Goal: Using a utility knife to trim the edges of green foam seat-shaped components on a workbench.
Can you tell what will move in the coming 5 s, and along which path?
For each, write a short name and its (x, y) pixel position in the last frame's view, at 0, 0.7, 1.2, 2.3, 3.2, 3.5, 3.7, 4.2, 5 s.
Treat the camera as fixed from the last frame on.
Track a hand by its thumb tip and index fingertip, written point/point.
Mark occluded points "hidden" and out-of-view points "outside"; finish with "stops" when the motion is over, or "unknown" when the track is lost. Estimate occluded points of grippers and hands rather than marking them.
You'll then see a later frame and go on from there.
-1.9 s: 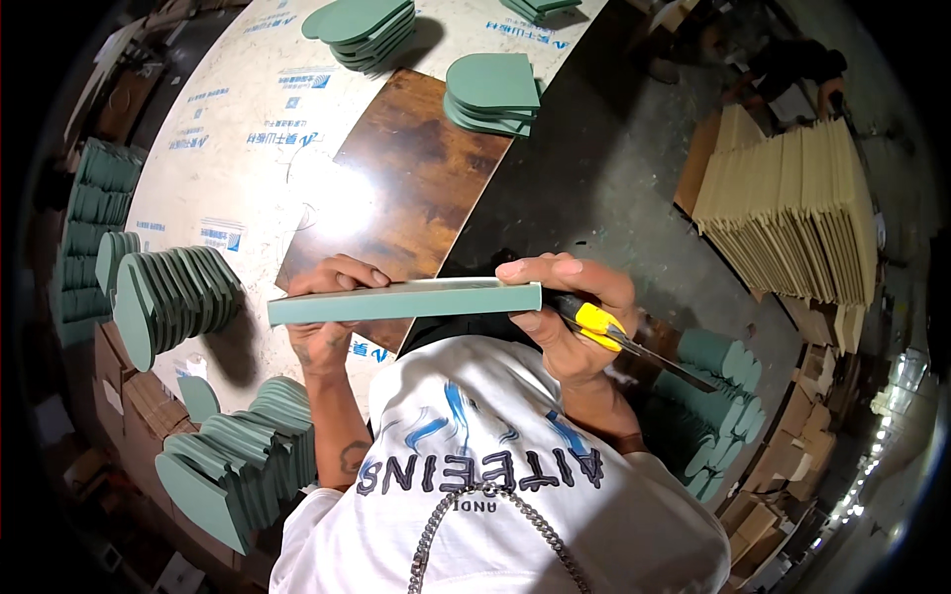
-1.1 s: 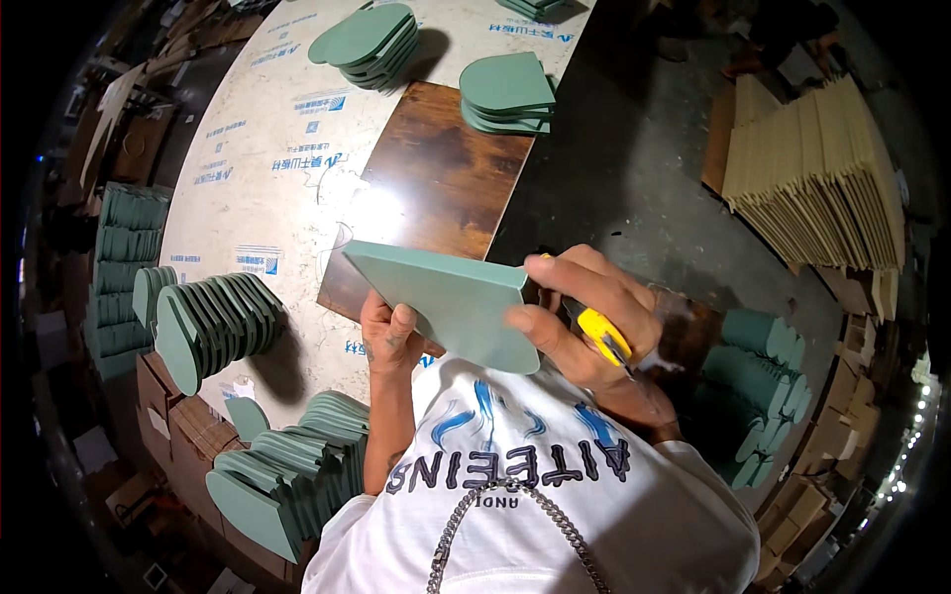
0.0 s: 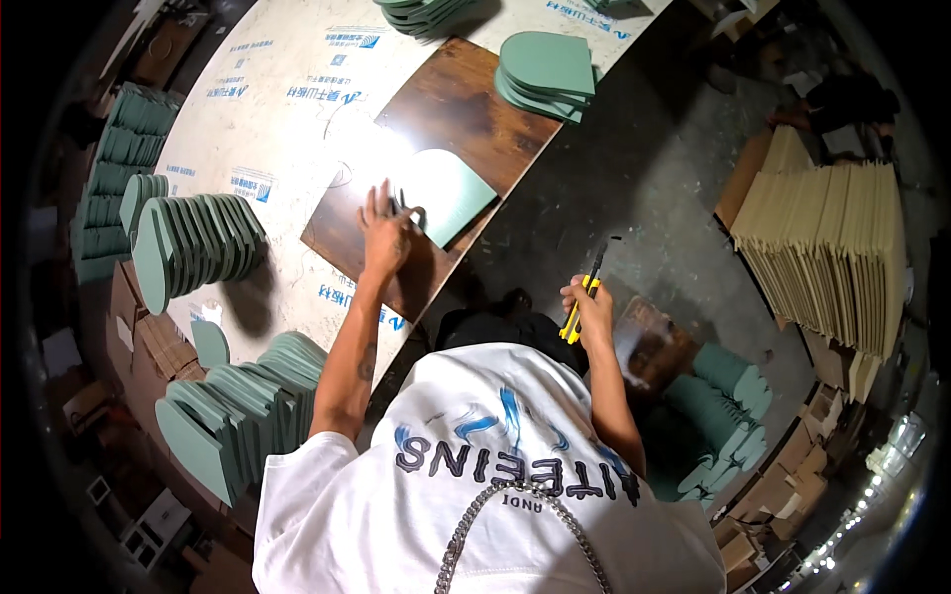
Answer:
yellow and black utility knife: (585, 297) (597, 361) (601, 327) (554, 244) (528, 211) (520, 200) (505, 166) (528, 224) (524, 226)
left hand: (404, 229)/(415, 204) (427, 199)/(397, 164) (452, 353)/(438, 357) (410, 178)/(385, 174) (426, 159)/(407, 142) (426, 159)/(408, 141) stops
right hand: (573, 279)/(572, 279) (603, 349)/(591, 349) (607, 319)/(594, 321) (554, 260)/(552, 248) (538, 232)/(535, 207) (529, 218)/(527, 195) (514, 182)/(514, 162) (536, 244)/(534, 215) (538, 246)/(531, 219)

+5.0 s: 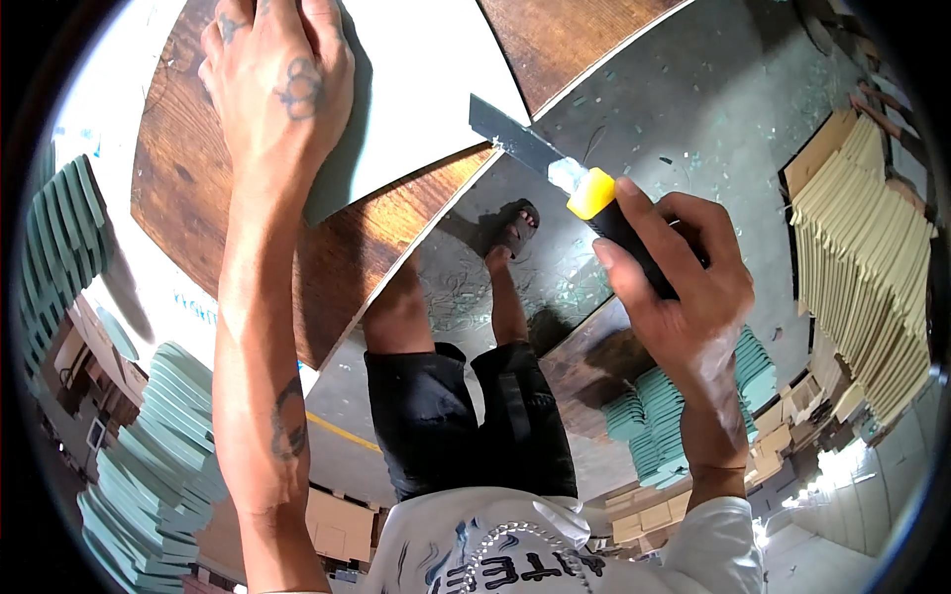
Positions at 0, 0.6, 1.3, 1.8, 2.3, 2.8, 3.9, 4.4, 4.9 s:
green arch-shaped panel: (394, 82) (398, 93) (410, 92) (417, 81) (388, 78) (370, 77) (363, 30) (382, 16) (388, 20)
yellow and black utility knife: (590, 195) (591, 176) (567, 114) (546, 43) (535, 20) (550, 62) (580, 27) outside (599, 27)
left hand: outside outside outside (338, 7)/outside (363, 5)/outside (313, 49)/(244, 38) outside outside outside
right hand: (611, 250)/(618, 190) (612, 235)/(614, 172) (590, 182)/(596, 114) (581, 104)/(578, 33) (570, 75)/(557, 2) (580, 109)/(581, 49) (602, 75)/(603, 13) (613, 29)/outside (620, 73)/(620, 5)

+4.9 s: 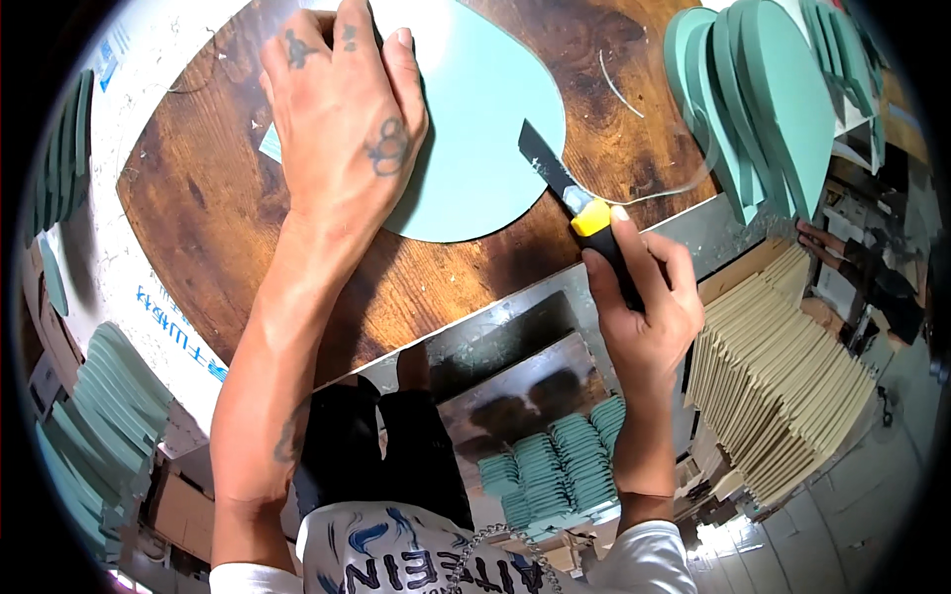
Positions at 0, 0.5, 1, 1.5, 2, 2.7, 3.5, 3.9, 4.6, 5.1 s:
green arch-shaped panel: (428, 119) (436, 116) (421, 133) (434, 135) (424, 194) (500, 259) (467, 270) (466, 276) (479, 278) (483, 280)
yellow and black utility knife: (591, 218) (592, 119) (555, 226) (557, 1) (589, 360) (611, 341) (632, 321) (605, 355) (561, 405) (577, 419)
left hand: (387, 52)/outside (401, 47)/(387, 11) (401, 48)/(378, 21) (410, 48)/(398, 18) (334, 148)/(346, 58) (525, 226)/(558, 167) (453, 221)/(553, 186) (485, 214)/(509, 150) (497, 211)/(528, 161) (507, 217)/(499, 144)
right hand: (588, 255)/(617, 214) (599, 163)/(622, 117) (556, 266)/(583, 221) (563, 40)/(592, 9) (570, 360)/(593, 332) (599, 260)/(602, 233) (578, 257)/(573, 224) (534, 326)/(560, 308) (482, 402)/(486, 402) (486, 427)/(482, 424)

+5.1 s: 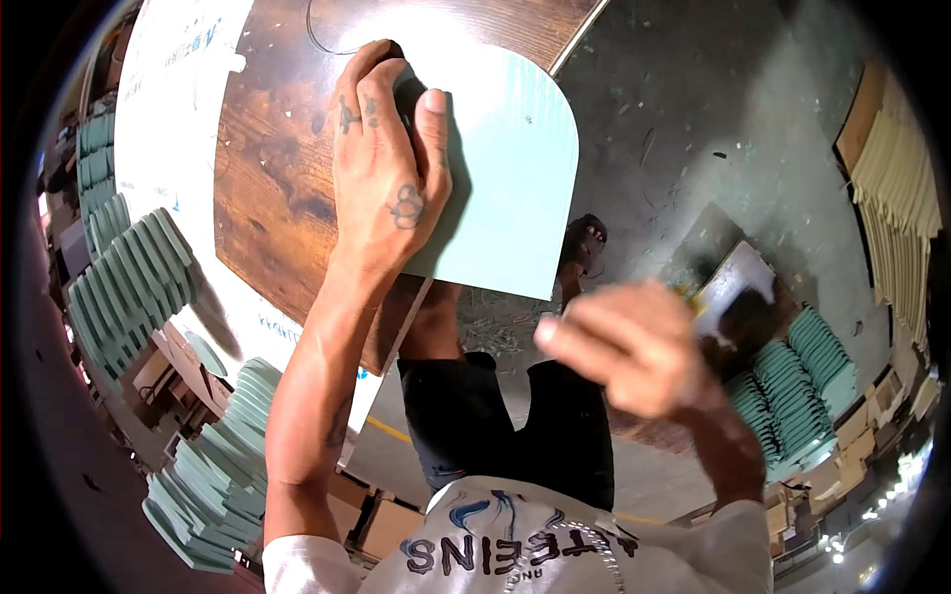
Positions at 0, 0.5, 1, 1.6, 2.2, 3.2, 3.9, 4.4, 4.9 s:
green arch-shaped panel: (478, 169) (483, 167) (493, 169) (484, 171) (441, 200) (462, 178) (458, 171) stops
yellow and black utility knife: (687, 301) (674, 313) (664, 323) (609, 276) hidden (625, 251) (693, 189) (741, 143) (665, 289)
left hand: (437, 99)/(404, 58) (410, 99)/(404, 71) (416, 96)/(410, 61) (417, 94)/(411, 68) (459, 145)/(459, 102) (422, 117)/(323, 88) (444, 77)/(436, 53) (422, 87)/(432, 51) (433, 76)/(425, 58)
right hand: (572, 341)/(536, 328) (587, 283)/(544, 276) (571, 365)/(522, 358) (601, 265)/(579, 213) (560, 287)/(554, 236) (588, 235)/(572, 189) (580, 159)/(514, 128) (600, 75)/(528, 44) (568, 289)/(525, 274)

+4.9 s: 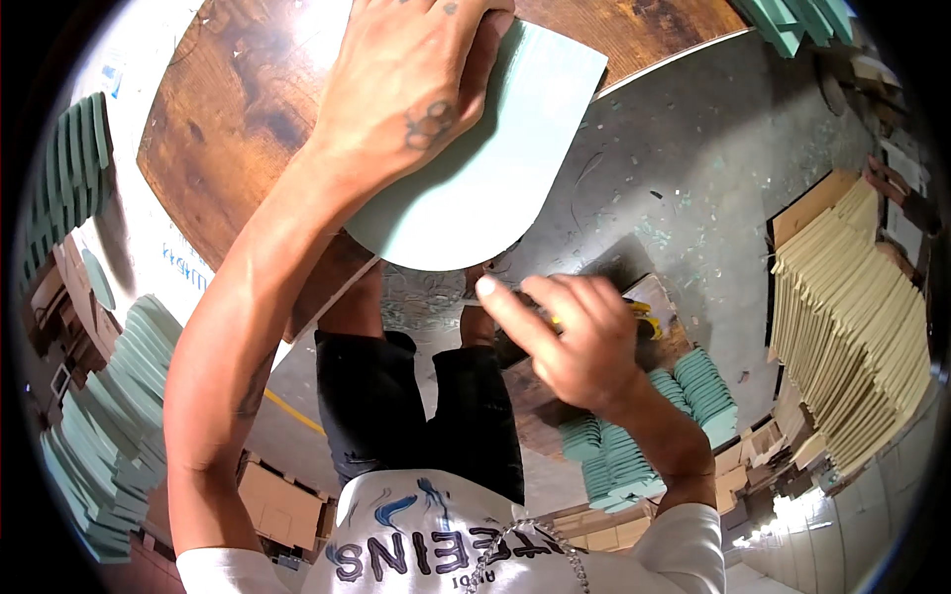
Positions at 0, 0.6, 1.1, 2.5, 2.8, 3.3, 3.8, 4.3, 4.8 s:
green arch-shaped panel: (475, 137) (473, 131) (464, 132) (456, 145) (455, 144) (444, 140) (409, 162) (353, 100) (325, 144)
yellow and black utility knife: (632, 316) (598, 344) hidden hidden hidden (457, 308) (519, 296) (521, 378) (526, 429)
left hand: (490, 30)/(498, 9) (489, 19)/(498, 9) (491, 18)/(509, 10) (502, 34)/(524, 27) (496, 39)/(512, 26) (487, 33)/(497, 21) (393, 300)/(389, 318) (158, 255)/(188, 140) (212, 25)/outside
right hand: (530, 291)/(496, 267) (494, 337)/(456, 304) (679, 69)/(665, 8) (544, 207)/(559, 171) (469, 280)/(465, 257) (388, 319)/(356, 304) (494, 221)/(498, 236) (527, 315)/(498, 304) (527, 393)/(513, 386)

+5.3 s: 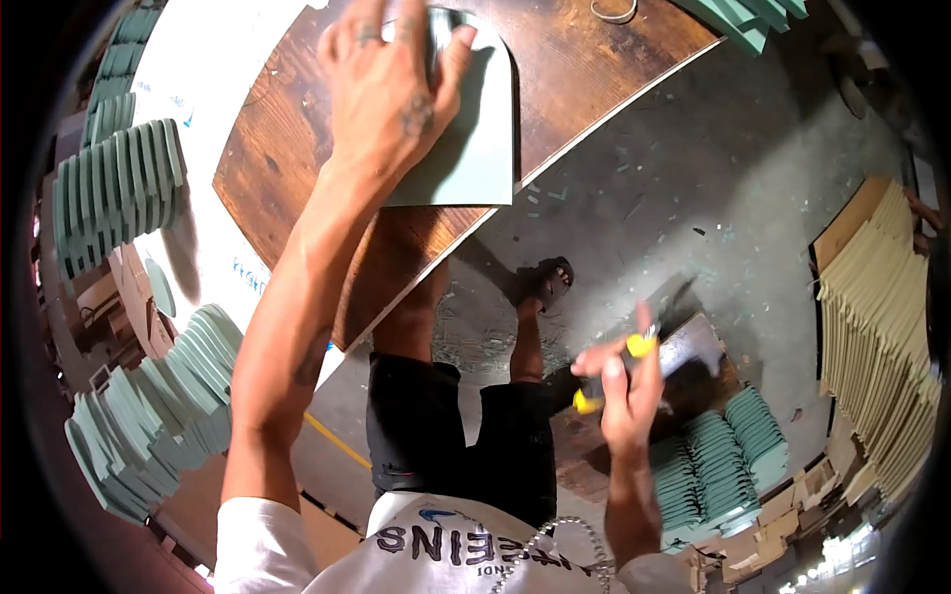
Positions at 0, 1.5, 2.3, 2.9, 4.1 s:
green arch-shaped panel: (443, 116) (442, 126) (432, 121) (436, 110) (411, 69)
yellow and black utility knife: (630, 353) (541, 204) (554, 142) (534, 32) (549, 76)
left hand: (459, 35)/outside (398, 64)/(382, 32) (413, 69)/(360, 59) (412, 56)/(375, 40) (408, 7)/(351, 4)
right hand: (596, 358)/(622, 310) (553, 243)/(549, 181) (559, 185)/(572, 131) (549, 53)/(551, 17) (563, 113)/(562, 61)

